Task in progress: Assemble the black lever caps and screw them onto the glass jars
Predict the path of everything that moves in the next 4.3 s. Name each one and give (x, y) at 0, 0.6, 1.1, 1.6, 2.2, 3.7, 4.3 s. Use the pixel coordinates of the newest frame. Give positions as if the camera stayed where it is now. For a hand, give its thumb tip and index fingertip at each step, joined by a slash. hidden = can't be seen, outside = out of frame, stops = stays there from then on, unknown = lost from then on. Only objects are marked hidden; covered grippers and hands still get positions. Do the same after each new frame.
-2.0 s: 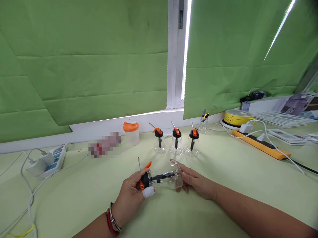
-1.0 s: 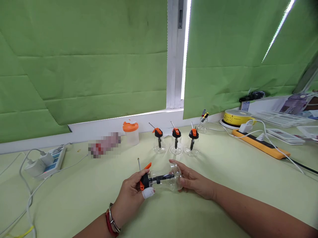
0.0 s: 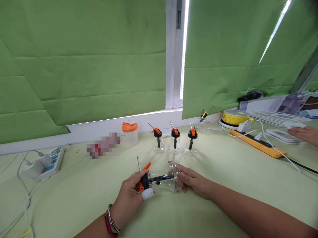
right hand: (179, 173)/(169, 163) (180, 181)/(170, 162) (179, 174)/(169, 167) (179, 170)/(171, 175) (179, 168)/(170, 173) (179, 170)/(169, 164) (180, 174)/(169, 163)

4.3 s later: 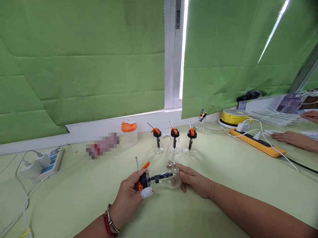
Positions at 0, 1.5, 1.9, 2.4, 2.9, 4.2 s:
right hand: (179, 173)/(169, 162) (179, 168)/(168, 165) (179, 167)/(168, 167) stops

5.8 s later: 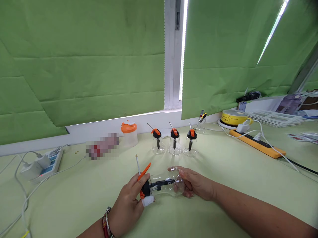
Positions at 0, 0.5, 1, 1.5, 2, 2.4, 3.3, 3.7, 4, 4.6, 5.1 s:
black pump cap with orange lever: (146, 188) (146, 188) (146, 188) (146, 188) (147, 188) (147, 188) (146, 188) (148, 188) (148, 188) (150, 190) (169, 173)
right hand: (178, 169)/(169, 172) (178, 169)/(168, 171) (178, 169)/(169, 172) (178, 169)/(169, 172) (178, 169)/(169, 172) (178, 168)/(168, 172) (179, 167)/(168, 172) (177, 169)/(167, 170) (178, 173)/(167, 167) (175, 180)/(166, 166) (175, 208)/(166, 171)

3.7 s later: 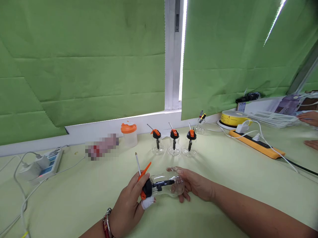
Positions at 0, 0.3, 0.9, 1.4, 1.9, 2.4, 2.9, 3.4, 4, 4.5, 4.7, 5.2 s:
black pump cap with orange lever: (148, 188) (148, 189) (149, 191) (169, 173) (170, 169) (171, 164) (171, 164) (174, 163) (196, 155) (220, 135) (214, 136) (208, 135)
clear glass jar: (169, 183) (169, 182) (165, 184) (169, 187) (169, 185) (171, 180) (171, 180) (174, 179) (193, 171) (213, 147) (210, 149) (205, 148)
left hand: (148, 196)/(149, 175) (148, 197)/(149, 176) (149, 199)/(152, 180) (149, 202)/(150, 178) (158, 213)/(158, 181) (157, 217)/(158, 184) (157, 216)/(158, 184) unknown
right hand: (177, 170)/(167, 170) (177, 174)/(167, 168) (175, 181)/(166, 166) (174, 208)/(165, 172) (173, 207)/(165, 173) (175, 200)/(168, 172) (175, 200)/(168, 172) (179, 201)/(171, 170) (202, 187)/(186, 159) (211, 156)/(210, 144) (210, 159)/(208, 148) (207, 144)/(216, 147)

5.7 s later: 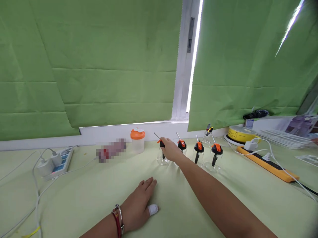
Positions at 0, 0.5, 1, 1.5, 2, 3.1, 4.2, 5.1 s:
black pump cap with orange lever: (162, 143) (143, 182) (146, 184) (145, 181) (145, 181) (142, 178) (141, 184) (138, 182)
clear glass jar: (163, 157) (146, 209) (144, 220) (148, 215) (145, 213) (147, 206) (161, 187) (160, 183)
small metal nozzle tip: (155, 134) (159, 158) (172, 178) (169, 175) (169, 175) hidden hidden hidden
left hand: (156, 207)/(156, 181) (154, 190)/(142, 166) (154, 187)/(154, 183) (154, 179)/(153, 186) (152, 177)/(151, 185) (148, 173)/(148, 181) (144, 171)/(143, 183) (141, 169)/(143, 181)
right hand: (162, 148)/(159, 141) (156, 174)/(154, 166) (168, 165)/(171, 178) (167, 173)/(169, 175) (168, 171)/(169, 176) (170, 180)/(169, 184) (165, 192)/(164, 172) (173, 202)/(163, 176)

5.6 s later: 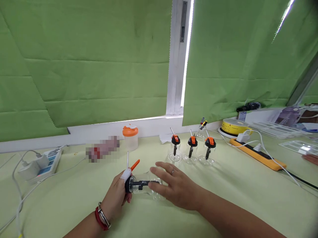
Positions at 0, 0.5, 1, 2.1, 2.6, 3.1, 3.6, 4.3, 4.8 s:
black pump cap with orange lever: (129, 183) (130, 182) (124, 179) (128, 180) (133, 190) (139, 175) (144, 188) (147, 182) (147, 179)
clear glass jar: (150, 184) (152, 182) (165, 170) (195, 172) (193, 167) stops
left hand: (130, 169)/(134, 181) (131, 170)/(134, 182) (127, 168)/(125, 181) (131, 171)/(129, 183) (137, 174)/(137, 189) (142, 191)/(138, 172) (151, 193)/(143, 197) (152, 183)/(145, 189) (152, 180)/(144, 187)
right hand: (161, 196)/(150, 184) (163, 197)/(155, 168) (177, 174)/(167, 170) (193, 182)/(195, 165) (177, 199)/(166, 190) (160, 172)/(157, 181) (161, 183)/(160, 183) (161, 178)/(157, 175) (160, 176)/(157, 175)

